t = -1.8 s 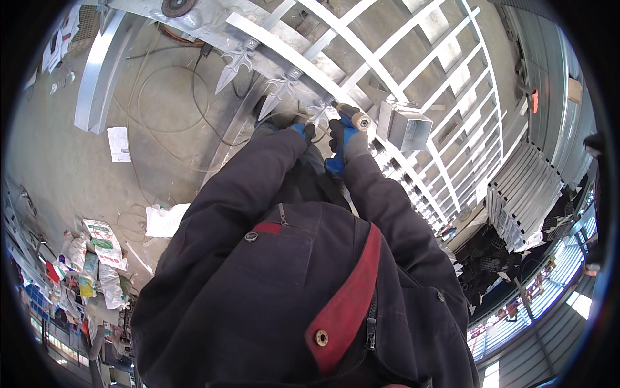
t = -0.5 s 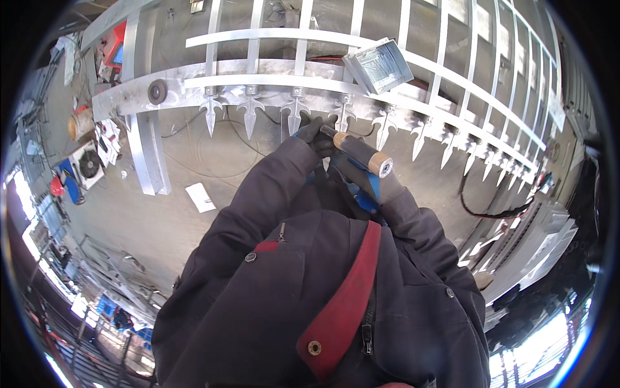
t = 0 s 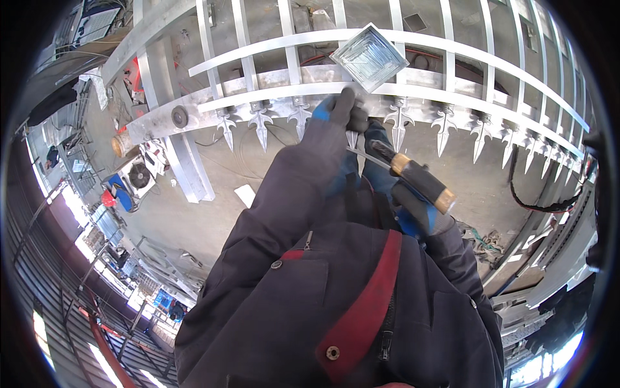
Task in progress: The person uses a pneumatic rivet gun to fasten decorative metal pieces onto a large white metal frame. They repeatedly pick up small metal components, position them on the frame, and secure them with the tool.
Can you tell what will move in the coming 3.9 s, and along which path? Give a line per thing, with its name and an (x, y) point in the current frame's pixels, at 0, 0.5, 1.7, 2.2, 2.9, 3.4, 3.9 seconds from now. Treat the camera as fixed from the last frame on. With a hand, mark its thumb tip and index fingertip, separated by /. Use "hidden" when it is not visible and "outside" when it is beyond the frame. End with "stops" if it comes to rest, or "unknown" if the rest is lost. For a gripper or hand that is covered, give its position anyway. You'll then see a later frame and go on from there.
pneumatic rivet gun: (418, 182) (430, 184) (389, 148) (390, 139) (389, 134) (379, 118) (377, 113)
left hand: (347, 88)/(357, 101) (345, 136)/(348, 140) (352, 116)/(344, 102) (362, 107)/(364, 97) (363, 109)/(366, 96) (354, 137)/(354, 133) (375, 131)/(381, 138)
right hand: (400, 204)/(393, 191) (419, 200)/(411, 185) (368, 154)/(370, 142) (370, 149)/(370, 140) (370, 142)/(374, 130) (359, 126)/(367, 130) (357, 120)/(364, 125)

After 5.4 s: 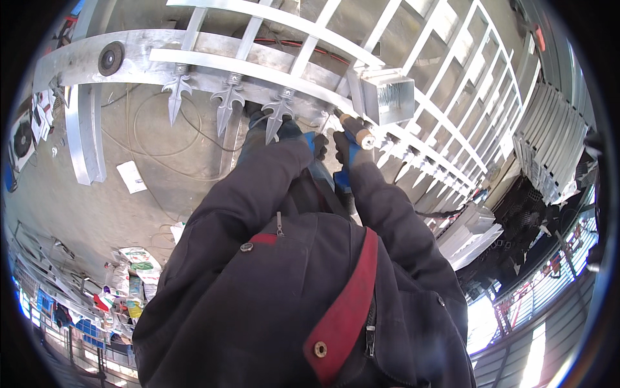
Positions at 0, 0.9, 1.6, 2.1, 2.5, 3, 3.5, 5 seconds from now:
pneumatic rivet gun: (355, 134) (364, 176) (413, 213) (392, 189) (394, 166) (392, 160) stops
left hand: (327, 139)/(325, 144) (345, 115)/(347, 123) (380, 98)/(363, 96) (354, 147)/(350, 131) (356, 126)/(356, 113) (359, 128)/(362, 120) (359, 130)/(365, 122) (366, 131)/(370, 124)
right hand: (333, 135)/(339, 139) (346, 174)/(349, 164) (398, 208)/(398, 196) (377, 187)/(377, 180) (380, 169)/(377, 160) (376, 162)/(375, 158) stops

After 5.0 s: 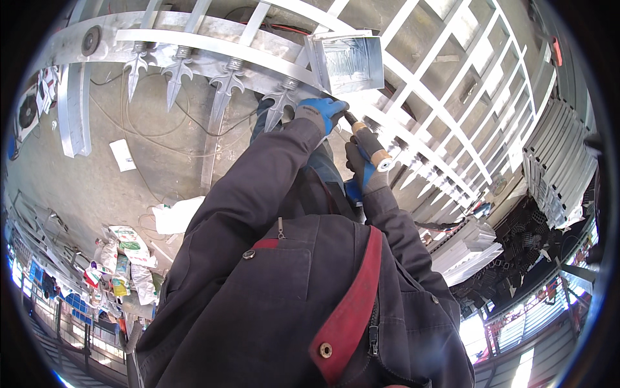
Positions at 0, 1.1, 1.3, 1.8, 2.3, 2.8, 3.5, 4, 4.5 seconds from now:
pneumatic rivet gun: (368, 146) (376, 147) (377, 147) (366, 141) (365, 133) (363, 136) stops
left hand: (341, 115)/(346, 107) (347, 116)/(352, 108) (346, 116)/(351, 108) (342, 114)/(349, 106) (331, 143)/(333, 146) (328, 142)/(331, 148) (327, 141)/(331, 147) (327, 139)/(331, 146) (319, 136)/(313, 138)
right hand: (345, 148)/(350, 143) (352, 146)/(354, 142) (353, 147)/(354, 141) (344, 145)/(350, 140) (343, 134)/(347, 138) stops

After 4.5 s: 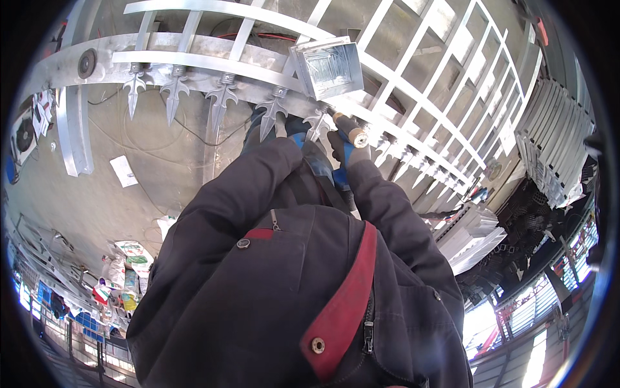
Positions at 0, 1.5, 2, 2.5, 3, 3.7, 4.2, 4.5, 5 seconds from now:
pneumatic rivet gun: (348, 132) (403, 211) (403, 199) (411, 199) (423, 197) (408, 192) (403, 189) (409, 187) (393, 170)
square metal box of rivets: (328, 69) (328, 69) (317, 56) (438, 123) (404, 87) (392, 90) (366, 69) (361, 77) (361, 77)
left hand: (311, 138)/(306, 140) (310, 115)/(291, 108) (296, 62)/(279, 59) (426, 111)/(410, 103) (384, 77)/(362, 72) (370, 70)/(351, 60) (338, 63)/(316, 62) (332, 69)/(311, 69) (356, 136)/(357, 123)
right hand: (329, 135)/(334, 138) (384, 210)/(385, 198) (392, 205)/(390, 193) (405, 206)/(404, 190) (416, 203)/(414, 189) (399, 195)/(397, 181) (393, 194)/(389, 185) (402, 187)/(396, 179) (382, 176)/(381, 165)

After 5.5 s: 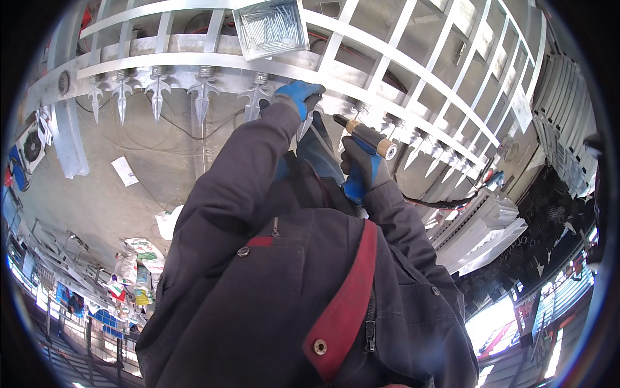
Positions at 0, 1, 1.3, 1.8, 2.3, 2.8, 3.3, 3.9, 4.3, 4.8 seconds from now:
pneumatic rivet gun: (367, 142) (346, 127) (342, 115) (344, 114) (343, 114) (345, 114) (343, 114) (314, 148) (316, 153) (370, 191)
left hand: (319, 98)/(322, 89) (319, 100)/(326, 90) (302, 112)/(298, 100) (311, 124)/(311, 132) (313, 126)/(313, 129) (315, 125)/(315, 129) (313, 125)/(314, 130) (291, 107)/(302, 115) (286, 107)/(292, 117) (251, 63)/(270, 80)
right hand: (345, 147)/(346, 149) (324, 129)/(327, 130) (320, 119)/(325, 122) (319, 116)/(327, 119) (322, 119)/(329, 121) (324, 120)/(330, 122) (320, 117)/(329, 118) (300, 160)/(306, 144) (297, 166)/(301, 142) (344, 194)/(348, 181)

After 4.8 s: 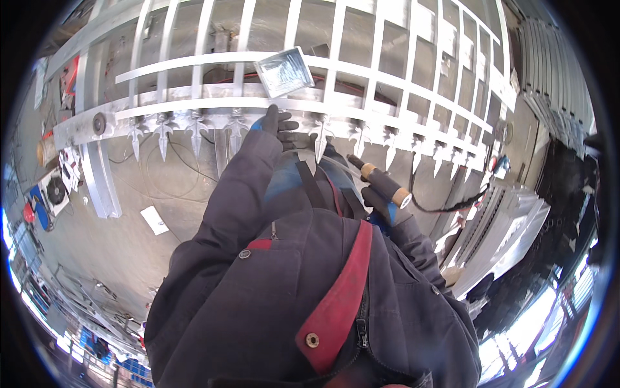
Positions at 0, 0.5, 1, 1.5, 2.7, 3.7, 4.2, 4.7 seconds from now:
pneumatic rivet gun: (383, 185) (398, 163) (389, 150) (387, 149) (385, 141) stops
left hand: (273, 102)/(288, 115) (354, 140)/(350, 129) (360, 130)/(360, 123) (362, 131)/(364, 124) (361, 155)/(362, 161) stops
right hand: (363, 191)/(364, 181) (382, 166)/(383, 162) (377, 156)/(376, 150) (374, 154)/(375, 147) (372, 148)/(377, 149) stops

